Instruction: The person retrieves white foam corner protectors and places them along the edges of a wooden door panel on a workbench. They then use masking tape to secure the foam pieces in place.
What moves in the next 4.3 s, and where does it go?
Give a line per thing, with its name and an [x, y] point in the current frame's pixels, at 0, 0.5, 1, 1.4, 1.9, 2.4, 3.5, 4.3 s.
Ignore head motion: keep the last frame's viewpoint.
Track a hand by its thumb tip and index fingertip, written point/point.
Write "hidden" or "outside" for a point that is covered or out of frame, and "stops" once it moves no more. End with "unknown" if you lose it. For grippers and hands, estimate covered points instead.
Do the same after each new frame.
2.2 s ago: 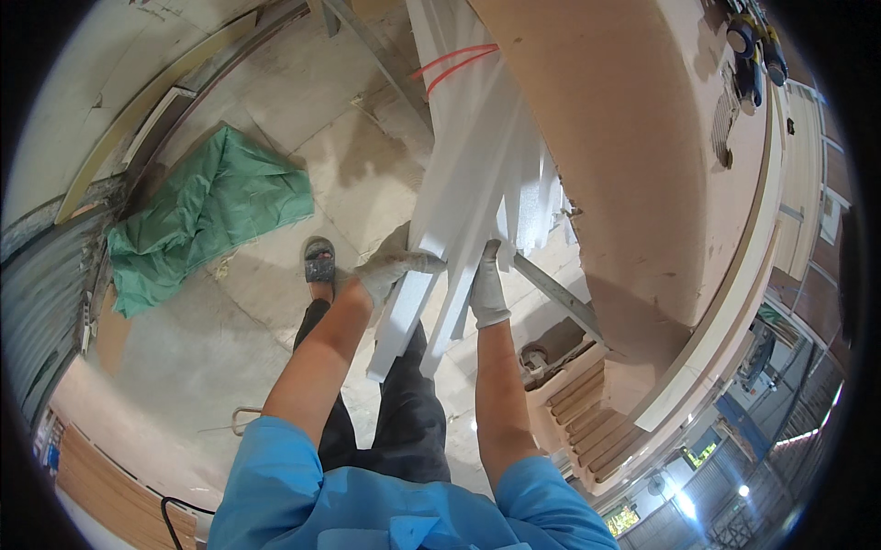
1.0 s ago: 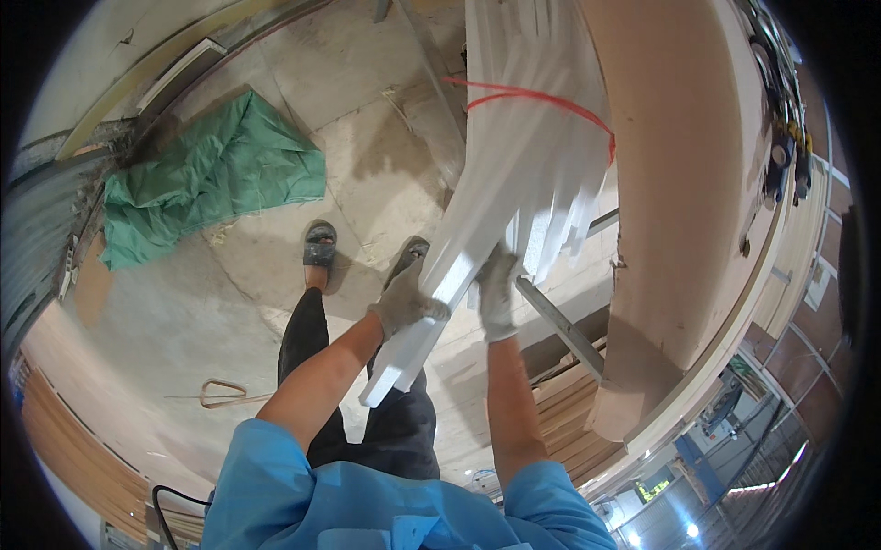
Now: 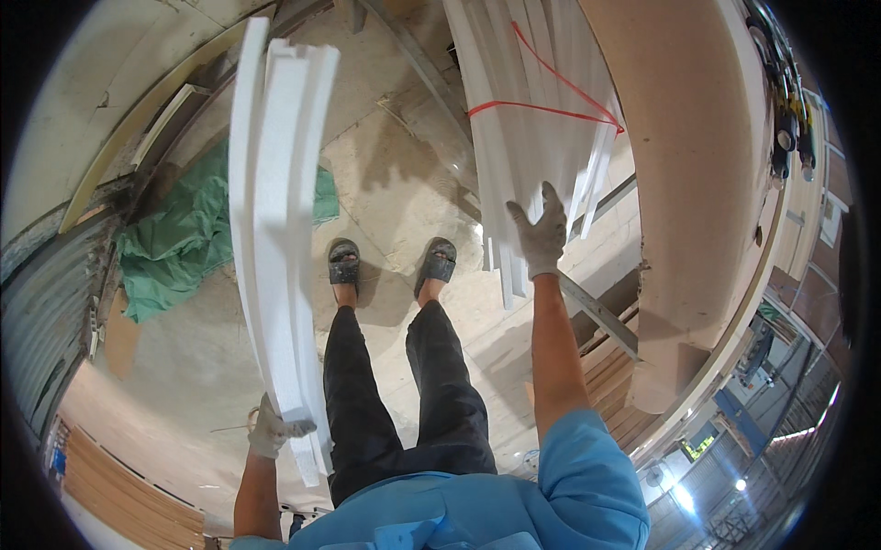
bunch of white foam strips: [279, 247] [240, 257] [238, 258] [192, 204] [737, 473] outside [551, 536] [536, 547]
wide white foam strip: hidden [597, 164] [582, 189] [499, 339] [477, 465] [396, 514] outside outside
left hand: [312, 427]/[297, 388] [315, 385]/[303, 344] [317, 384]/[308, 339] [281, 368]/[276, 328] [547, 487]/[560, 454] outside/[526, 539] [528, 531]/[531, 527] [524, 539]/[523, 537]
right hand: [513, 200]/[549, 182] [552, 206]/[575, 205] [548, 232]/[553, 236] [484, 400]/[491, 391] [421, 485]/[417, 480] [369, 506]/[364, 501] outside outside

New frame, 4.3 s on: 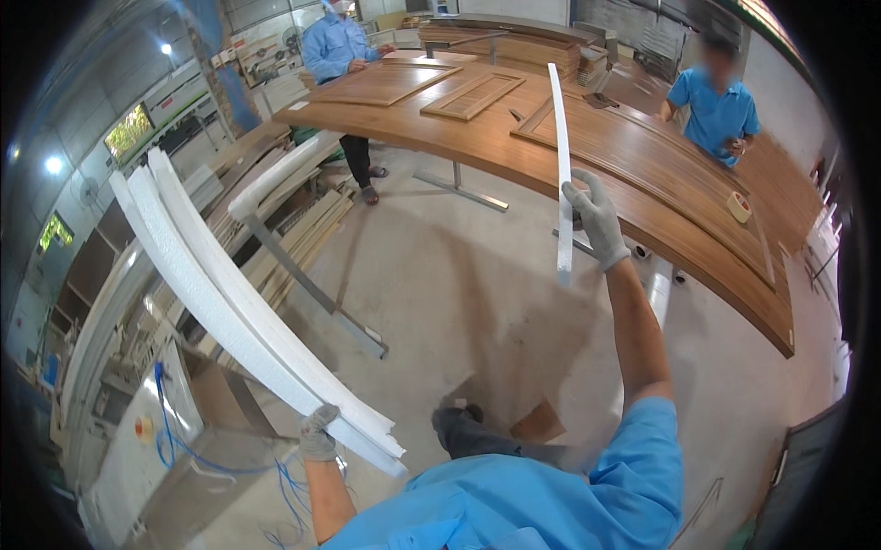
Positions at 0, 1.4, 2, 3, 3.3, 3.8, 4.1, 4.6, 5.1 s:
bunch of white foam strips: [234, 323] [271, 131] [260, 117] [366, 64] [388, 74] [364, 83] [355, 84] [289, 89] [269, 98]
wide white foam strip: [564, 165] [505, 101] stops
white foam strip: hidden hidden hidden hidden hidden [385, 78] [385, 78] [361, 68] [330, 82]
small dark utility knife: [516, 115] [454, 52] [371, 62] hidden hidden hidden hidden hidden hidden
left hand: [333, 413]/[326, 393] [325, 169]/[317, 165] [305, 146]/[305, 147] [363, 89]/[378, 92] [386, 90]/[394, 93] [372, 91]/[383, 97] [363, 90]/[374, 97] [301, 96]/[306, 100] [281, 102]/[287, 106]
right hand: [564, 187]/[566, 176] [465, 66]/[466, 66] [376, 70]/[379, 71] [461, 97]/[480, 92] [385, 87]/[400, 74] [429, 94]/[439, 92] [403, 97]/[414, 91] [359, 83]/[364, 82] [317, 93]/[325, 95]

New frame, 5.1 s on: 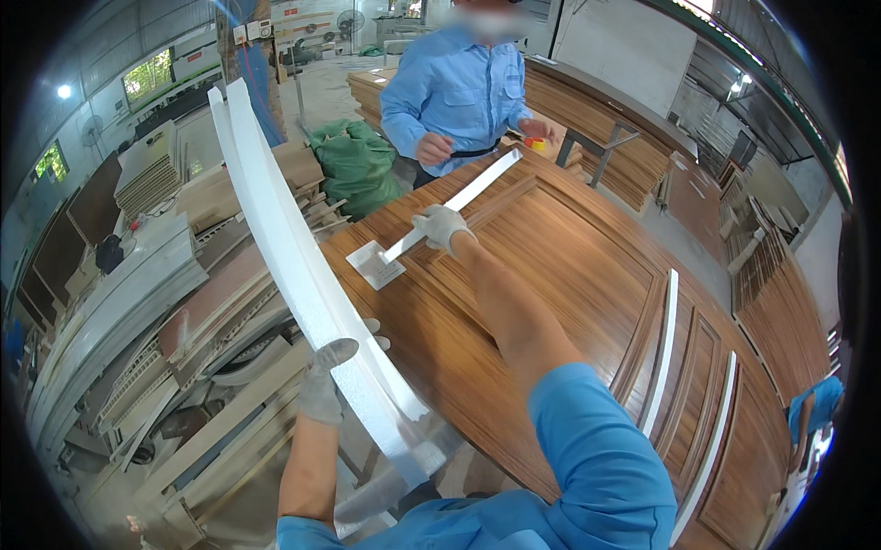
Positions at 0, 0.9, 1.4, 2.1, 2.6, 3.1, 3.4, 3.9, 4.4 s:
bunch of white foam strips: [306, 282] [287, 340] [297, 329] [274, 322] [327, 299] [256, 317] [253, 316] [256, 318] [262, 316]
white foam strip: [665, 351] [665, 351] [665, 351] [665, 351] [667, 378] [676, 380] [712, 384] [713, 414] [713, 414]
white foam strip: hidden [452, 343] [477, 370] [489, 362] [506, 378] [506, 378] [506, 378] [510, 358] [512, 363]
left hand: [353, 345]/[359, 318] [309, 339]/[311, 326] [322, 330]/[322, 315] [305, 327]/[306, 307] [356, 336]/[361, 306] [288, 332]/[291, 312] [281, 329]/[285, 312] [284, 329]/[287, 316] [289, 328]/[293, 317]
right hand: [413, 218]/[425, 221] [553, 435]/[551, 405] [586, 467]/[587, 445] [609, 489]/[612, 472] [647, 444]/[658, 422] [655, 446]/[661, 425] [688, 441]/[699, 417] [602, 455]/[609, 436] [605, 459]/[614, 438]

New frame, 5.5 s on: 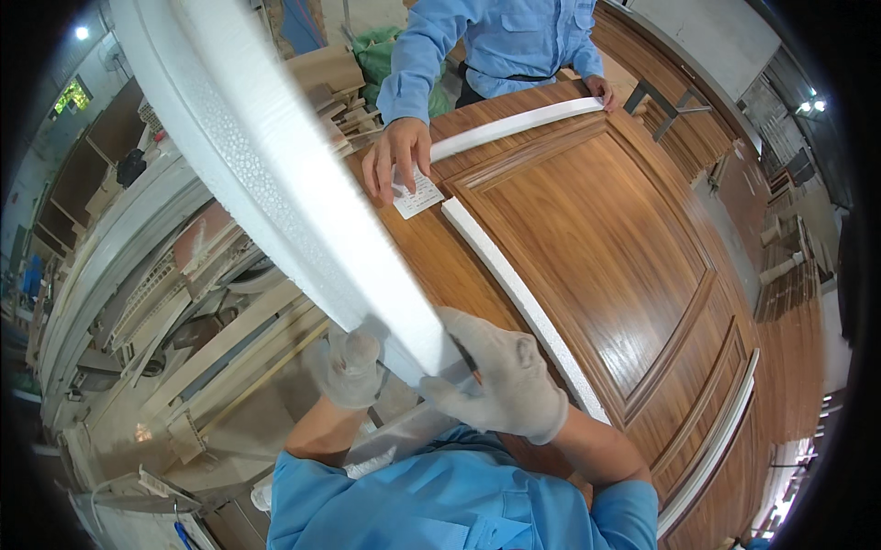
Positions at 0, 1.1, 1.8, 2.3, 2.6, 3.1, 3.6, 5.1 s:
bunch of white foam strips: [262, 192] [245, 259] [334, 215] [294, 244] [306, 355] [618, 512] [689, 488] [701, 289]
wide white foam strip: [719, 456] [719, 456] [719, 456] [706, 475] [742, 486] [715, 508] [630, 543] outside
white foam strip: [716, 443] [716, 443] [716, 443] [709, 453] [750, 464] [699, 488] [597, 535] outside
white foam strip: [330, 192] [677, 196] [693, 218] stops
left hand: [378, 323]/[377, 262] [307, 281]/[302, 272] [353, 219]/[361, 210] [339, 294]/[356, 280] [328, 358]/[341, 323] [632, 516]/[639, 462] [682, 503]/[691, 449] [603, 405]/[587, 363]
right hand: [433, 384]/[431, 311] [724, 280]/[739, 266] [694, 477]/[706, 477] [685, 485]/[701, 477] [711, 504]/[727, 501] outside/[705, 547] outside outside

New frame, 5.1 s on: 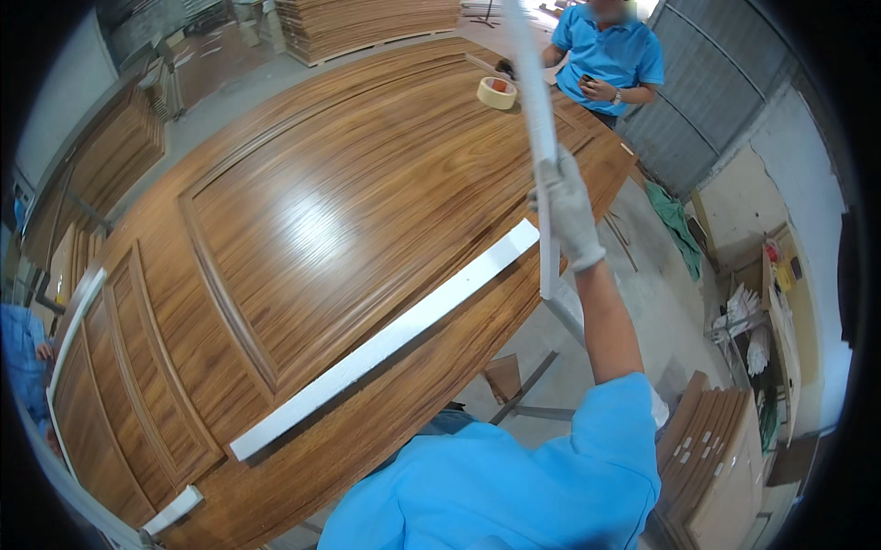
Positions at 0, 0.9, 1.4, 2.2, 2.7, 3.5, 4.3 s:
bunch of white foam strips: hidden [348, 282] [170, 294] [205, 383] [202, 409] [78, 400] [73, 384]
wide white foam strip: [390, 341] [405, 344] [315, 309] [265, 389] [263, 437] [296, 430] [296, 430]
white foam strip: [541, 137] [565, 196] [532, 205] [519, 230] stops
short white foam piece: hidden hidden hidden hidden hidden [114, 342] [172, 363]
left hand: [146, 531]/[137, 529] [258, 482]/[228, 459] [212, 519]/[181, 502] [225, 510]/[192, 499] [246, 533]/[221, 529] [157, 485]/[135, 451] [86, 399]/[93, 381]
right hand: [541, 170]/[539, 153] [564, 195]/[569, 187] [530, 201]/[538, 179] [286, 386]/[271, 345] [269, 444]/[258, 417] [158, 472]/[149, 416] [114, 414]/[112, 352]

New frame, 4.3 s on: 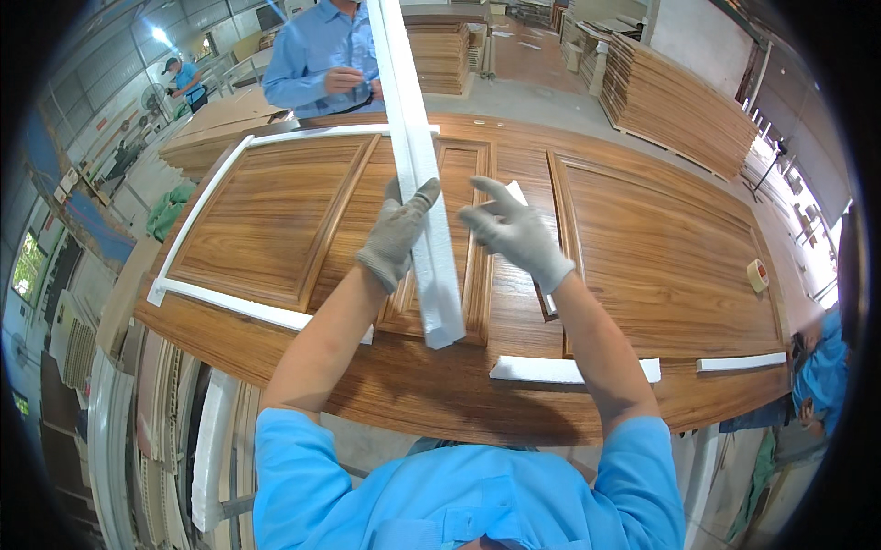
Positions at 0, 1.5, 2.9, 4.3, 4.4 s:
bunch of white foam strips: [416, 158] [332, 169] [159, 299] [554, 128] [567, 129]
short white foam piece: [534, 247] [534, 247] [534, 246] [575, 244] [575, 244]
narrow white foam piece: hidden [438, 164] [377, 216] stops
left hand: [436, 182]/[424, 179] [353, 253]/[345, 231] [187, 338]/[192, 329] [570, 182]/[544, 167] [583, 183]/[559, 165]
right hand: [462, 221]/[478, 188] [442, 97]/[459, 94] [528, 248]/[540, 232] [691, 237]/[689, 226] [700, 241]/[698, 230]

